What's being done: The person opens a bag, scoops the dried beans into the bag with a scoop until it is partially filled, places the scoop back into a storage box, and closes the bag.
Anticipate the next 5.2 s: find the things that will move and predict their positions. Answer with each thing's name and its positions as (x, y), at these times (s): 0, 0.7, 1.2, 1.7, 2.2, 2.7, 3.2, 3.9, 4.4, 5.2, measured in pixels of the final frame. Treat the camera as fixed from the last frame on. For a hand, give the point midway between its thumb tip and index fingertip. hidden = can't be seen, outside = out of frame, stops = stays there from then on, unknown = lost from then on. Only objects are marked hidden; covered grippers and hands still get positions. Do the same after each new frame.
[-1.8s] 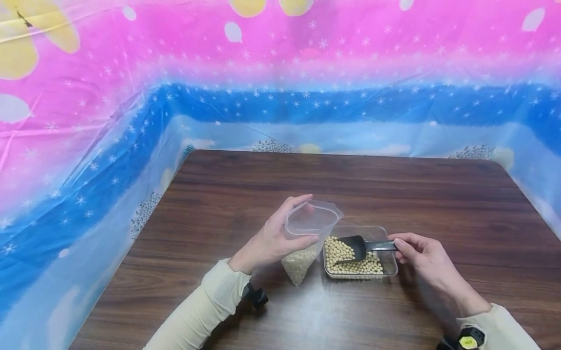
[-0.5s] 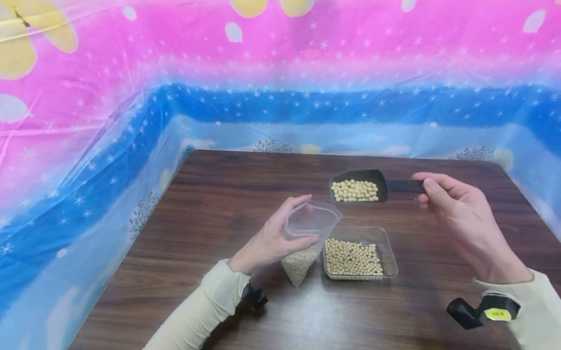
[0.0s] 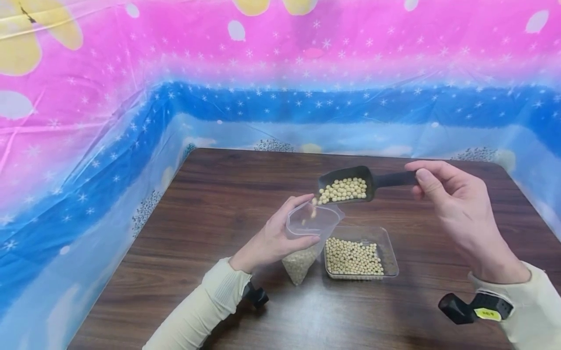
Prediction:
black plastic scoop: (364, 184) (352, 203) (383, 247) (380, 252) (361, 258) (370, 244) (397, 208) (369, 186) (361, 198) (381, 238)
right hand: (400, 170) (389, 186) (377, 225) (388, 232) (380, 246) (390, 237) (421, 206) (406, 174) (400, 182) (386, 220)

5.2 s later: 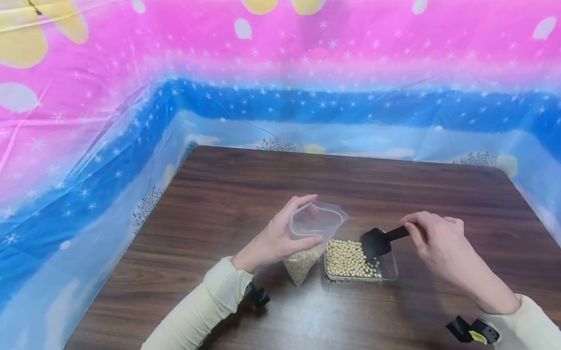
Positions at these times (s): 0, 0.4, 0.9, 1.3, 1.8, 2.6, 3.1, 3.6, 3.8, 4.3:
black plastic scoop: (384, 240) (361, 248) (363, 247) (381, 230) (390, 192) (364, 191) (386, 212) (384, 251) (370, 255) (357, 258)
right hand: (390, 223) (379, 232) (384, 235) (403, 224) (421, 193) (403, 179) (401, 199) (386, 229) (388, 237) (381, 247)

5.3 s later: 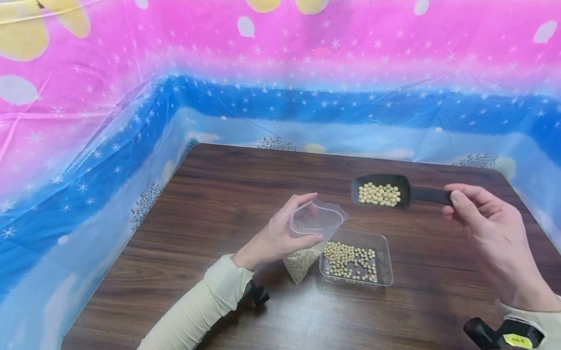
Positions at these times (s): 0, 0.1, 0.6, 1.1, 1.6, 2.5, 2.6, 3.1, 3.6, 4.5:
clear plastic zip bag: (309, 239) (309, 239) (309, 240) (307, 236) (292, 226) (287, 232) (285, 231) (285, 239) (286, 240) (283, 246)
black plastic scoop: (399, 193) (390, 188) (365, 195) (373, 244) (340, 269) stops
left hand: (312, 216) (312, 216) (312, 216) (307, 209) (288, 202) (255, 219) (255, 218) (253, 219) (265, 212) (269, 226)
right hand: (432, 194) (427, 189) (408, 184) (397, 228) (336, 215) (309, 221) (305, 222) (308, 220) (298, 217) (277, 225)

